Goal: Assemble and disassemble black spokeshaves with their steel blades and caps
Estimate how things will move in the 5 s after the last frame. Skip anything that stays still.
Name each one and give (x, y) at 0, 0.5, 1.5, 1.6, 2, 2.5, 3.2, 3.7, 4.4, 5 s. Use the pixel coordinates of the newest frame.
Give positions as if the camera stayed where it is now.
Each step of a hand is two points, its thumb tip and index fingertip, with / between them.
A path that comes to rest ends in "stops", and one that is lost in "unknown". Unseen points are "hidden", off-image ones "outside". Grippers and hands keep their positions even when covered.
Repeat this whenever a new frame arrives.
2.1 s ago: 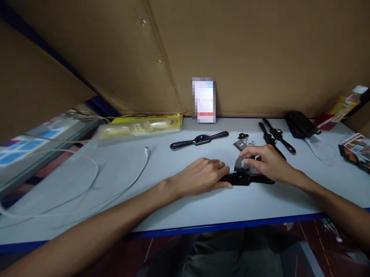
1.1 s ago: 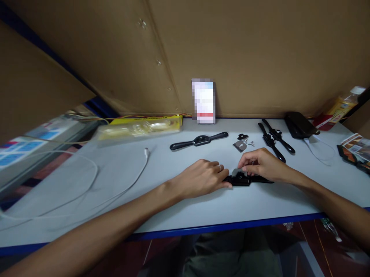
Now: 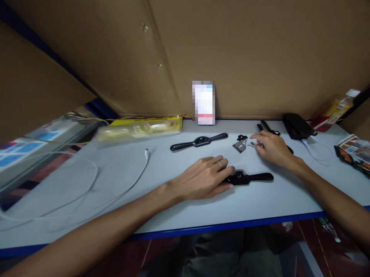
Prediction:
small silver screw: (251, 144) (253, 146) (251, 151) (250, 152) (249, 154) (238, 171) stops
left hand: (233, 185)/(228, 174) (232, 184)/(237, 172) (240, 185)/(236, 172) (240, 185)/(237, 172) (235, 187)/(223, 175) (235, 186)/(222, 178) stops
right hand: (257, 145)/(250, 140) (255, 146)/(252, 148) (258, 155)/(257, 159) (259, 156)/(258, 160) (248, 156)/(250, 155) (238, 170)/(241, 175) (236, 172)/(235, 173) (236, 176)/(239, 181) (235, 173)/(238, 174) (236, 168)/(242, 173)

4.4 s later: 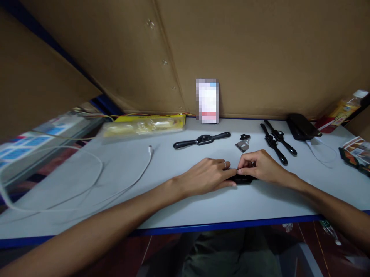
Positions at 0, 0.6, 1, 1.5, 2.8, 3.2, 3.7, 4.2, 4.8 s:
right hand: (238, 172)/(241, 174) (239, 167)/(245, 172) (240, 164)/(240, 168) (242, 168)/(241, 172) (242, 173)/(244, 182) (242, 172)/(244, 181) (255, 177)/(248, 175) (257, 177)/(253, 176) (254, 173)/(249, 178)

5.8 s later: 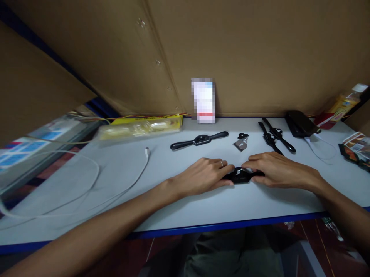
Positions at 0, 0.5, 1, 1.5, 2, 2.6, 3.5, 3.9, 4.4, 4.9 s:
black spokeshave: (240, 178) (240, 178) (238, 178) (240, 178) (239, 179) (236, 180) (237, 178) (266, 163) (259, 141) (259, 141)
black spokeshave: (201, 140) (201, 140) (201, 140) (201, 140) (201, 140) (201, 140) (201, 140) (204, 139) (234, 167) (238, 179)
black spokeshave cap: (243, 136) (243, 136) (243, 136) (243, 136) (243, 136) (243, 136) (243, 136) (243, 136) (243, 136) (232, 153)
left hand: (235, 185)/(230, 172) (235, 185)/(227, 173) (235, 184)/(226, 174) (235, 184)/(226, 175) (235, 184)/(227, 175) (235, 184)/(226, 177) (233, 173)/(224, 167) (197, 144)/(200, 136) (228, 173)/(231, 164) (236, 186)/(224, 174)
right hand: (257, 175)/(247, 177) (255, 175)/(249, 173) (244, 171)/(245, 173) (253, 170)/(254, 174) (242, 173)/(244, 173) (239, 172)/(243, 173) (246, 174)/(246, 173) (278, 158)/(275, 164) (252, 143)/(248, 136) (240, 159)/(232, 155)

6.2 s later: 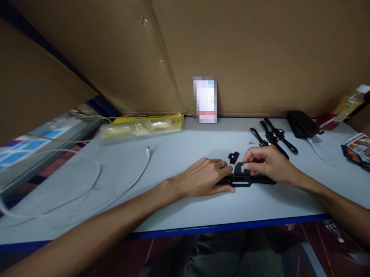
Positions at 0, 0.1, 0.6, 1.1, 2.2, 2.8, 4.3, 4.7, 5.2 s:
black spokeshave cap: (234, 157) (234, 157) (234, 157) (234, 157) (240, 159) (241, 162) (240, 177) stops
steel blade: (242, 170) (240, 174) (240, 176) (239, 177) (240, 177) (240, 177) hidden hidden hidden
small silver screw: (251, 142) (251, 142) (251, 142) (251, 142) (251, 142) (251, 142) (251, 142) (251, 142) (256, 158)
right hand: (244, 166)/(245, 168) (241, 170)/(243, 172) (241, 170)/(242, 175) (242, 171)/(244, 175) (244, 161)/(237, 153) (245, 163)/(249, 163) (257, 154)/(256, 156) (256, 146)/(259, 152) (264, 157)/(259, 162)

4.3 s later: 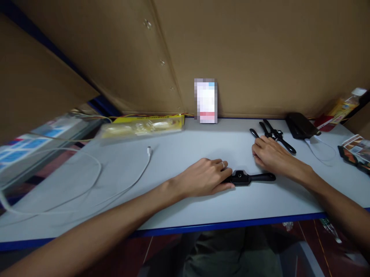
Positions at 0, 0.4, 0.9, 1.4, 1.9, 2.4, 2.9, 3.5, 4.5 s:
small silver screw: (250, 142) (250, 142) (256, 157) (249, 161) (239, 173) (239, 173) (237, 172) (240, 174) (236, 170)
right hand: (256, 154)/(255, 156) (255, 146)/(258, 152) (263, 157)/(258, 161) (249, 161)/(251, 163) (238, 172)/(242, 174) (238, 172)/(242, 174) (239, 169)/(243, 174) (242, 165)/(241, 169) (241, 171)/(235, 171)

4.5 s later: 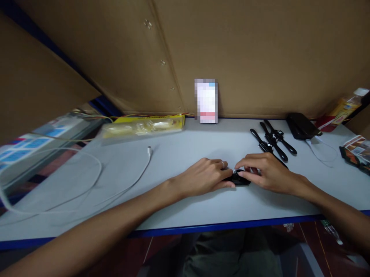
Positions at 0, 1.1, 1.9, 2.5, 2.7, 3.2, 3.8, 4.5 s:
right hand: (241, 172)/(235, 172) (242, 174)/(243, 182) (244, 172)/(251, 181) (243, 173)/(238, 178) (252, 177)/(246, 172) (257, 176)/(252, 179) (254, 171)/(245, 175) (252, 173)/(239, 178)

